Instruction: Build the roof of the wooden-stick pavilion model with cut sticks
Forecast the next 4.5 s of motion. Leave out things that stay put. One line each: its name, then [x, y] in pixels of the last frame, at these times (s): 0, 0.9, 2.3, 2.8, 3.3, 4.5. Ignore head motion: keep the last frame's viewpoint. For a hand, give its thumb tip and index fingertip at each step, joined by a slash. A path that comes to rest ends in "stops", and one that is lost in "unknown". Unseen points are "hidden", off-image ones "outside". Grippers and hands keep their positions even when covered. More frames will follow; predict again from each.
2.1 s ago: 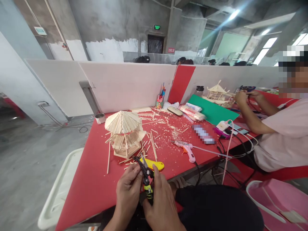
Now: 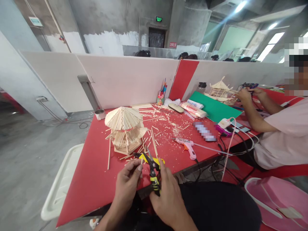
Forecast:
yellow and black cutting pliers: [154, 172] [169, 156] stops
yellow utility knife: [156, 161] [146, 161] [154, 188] [155, 192] [152, 190] [145, 194]
short wooden stick: hidden [133, 161] [139, 175] [139, 177] [132, 177] [130, 179]
right hand: [156, 190]/[160, 161] [150, 165]/[148, 155] [159, 193]/[151, 175] [162, 190]/[157, 173] [160, 190]/[153, 172] [159, 193]/[151, 175]

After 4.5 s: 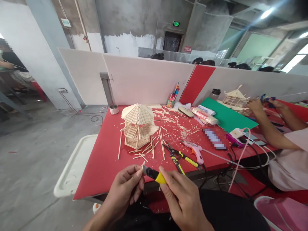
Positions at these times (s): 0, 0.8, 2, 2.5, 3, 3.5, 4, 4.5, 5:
yellow utility knife: [159, 177] [158, 175] [153, 176] [152, 177] [155, 172] [155, 173] [170, 158] [154, 171] [157, 157]
short wooden stick: [142, 166] [141, 166] [140, 165] [139, 168] [137, 164] [141, 164] [138, 165] [142, 164] [137, 156]
left hand: [146, 169]/[144, 177] [144, 169]/[142, 178] [142, 168]/[141, 177] [140, 172]/[136, 186] [139, 166]/[138, 175] [143, 167]/[140, 179] [139, 169]/[138, 177] [143, 166]/[144, 173] [139, 159]/[138, 168]
right hand: [168, 183]/[162, 165] [167, 182]/[160, 165] [157, 184]/[151, 168] [158, 182]/[152, 167] [163, 179]/[156, 162] [159, 181]/[153, 165] [181, 164]/[177, 151] [157, 179]/[152, 164] [164, 158]/[165, 152]

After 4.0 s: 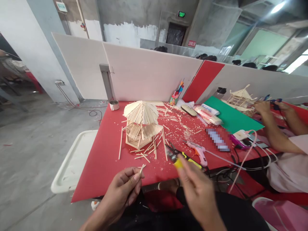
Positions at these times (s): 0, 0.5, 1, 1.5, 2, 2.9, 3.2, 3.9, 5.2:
yellow utility knife: [178, 163] [159, 177] [160, 160] [176, 168] stops
short wooden stick: [142, 169] [146, 167] [141, 159] [146, 151] [145, 143] [141, 134] stops
left hand: [144, 174]/[142, 182] [148, 171]/[147, 177] [143, 163]/[141, 172] [146, 151]/[146, 154] [144, 146]/[146, 149] [134, 144]/[136, 136] [137, 144]/[143, 130] [137, 145]/[143, 131] [133, 142]/[138, 133]
right hand: [188, 170]/[185, 155] [162, 185]/[157, 168] [168, 160]/[168, 153] [148, 162]/[150, 157] [149, 148]/[147, 145] [146, 137]/[144, 137] [146, 138]/[143, 137] [145, 138]/[143, 135] [145, 140]/[145, 137]

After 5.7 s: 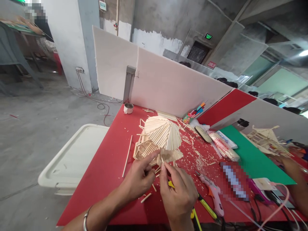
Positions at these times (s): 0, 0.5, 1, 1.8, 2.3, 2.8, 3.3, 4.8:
yellow utility knife: [171, 185] [171, 185] [182, 197] [193, 221] [195, 225] [194, 227] [193, 227] outside
short wooden stick: [162, 160] [167, 164] [167, 189] [175, 194] [175, 195] [176, 197] [173, 197] [176, 202]
left hand: [152, 172]/[159, 150] [154, 172]/[159, 170] [175, 198]/[171, 197] [181, 204]/[173, 200] [181, 210]/[176, 202] [184, 215]/[177, 211] [180, 209]/[174, 204] [181, 214]/[171, 209]
right hand: [164, 167]/[165, 163] [173, 178]/[172, 173] [184, 201]/[181, 191] [192, 230]/[185, 206] outside/[187, 209] outside/[187, 212] outside/[185, 213] outside/[200, 223]

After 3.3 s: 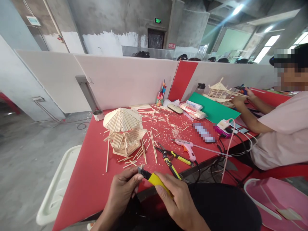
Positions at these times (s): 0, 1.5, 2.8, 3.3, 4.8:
short wooden stick: [141, 167] [141, 170] [139, 170] [141, 174] [144, 173]
left hand: [144, 172]/[146, 172] [143, 175]/[142, 177] [141, 171]/[141, 180] [138, 176]/[140, 178] [139, 176]/[143, 176]
right hand: [159, 187]/[153, 174] [159, 192]/[158, 173] [162, 182]/[153, 178] [162, 188]/[157, 177] [163, 192]/[155, 178]

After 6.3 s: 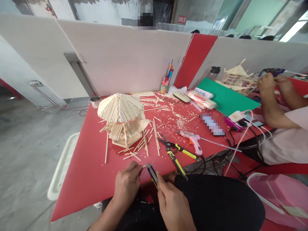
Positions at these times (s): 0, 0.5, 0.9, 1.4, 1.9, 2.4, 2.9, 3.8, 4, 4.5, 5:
yellow utility knife: [154, 177] [153, 176] [154, 178] [152, 176] [153, 176] [156, 180] [154, 179] [156, 177] [164, 166] [151, 150] [151, 150]
short wooden stick: [144, 167] [144, 166] [144, 167] [144, 166] [144, 167] [144, 166] [144, 166] [144, 166] [144, 166] [131, 161] [123, 144]
left hand: [138, 169]/[145, 171] [138, 168]/[145, 171] [138, 168]/[144, 171] [138, 168]/[144, 171] [138, 168]/[144, 171] [140, 170]/[145, 170] [140, 169]/[146, 172] [138, 168]/[144, 173] [138, 167]/[142, 172] [131, 163]/[130, 161] [125, 150]/[126, 149]
right hand: [162, 187]/[155, 171] [163, 189]/[155, 173] [162, 189]/[154, 172] [162, 188]/[154, 173] [160, 184]/[155, 170] [158, 187]/[153, 174] [160, 188]/[151, 173] [161, 186]/[152, 172] [164, 174]/[161, 161] [138, 168]/[135, 159] [131, 152]/[124, 147]

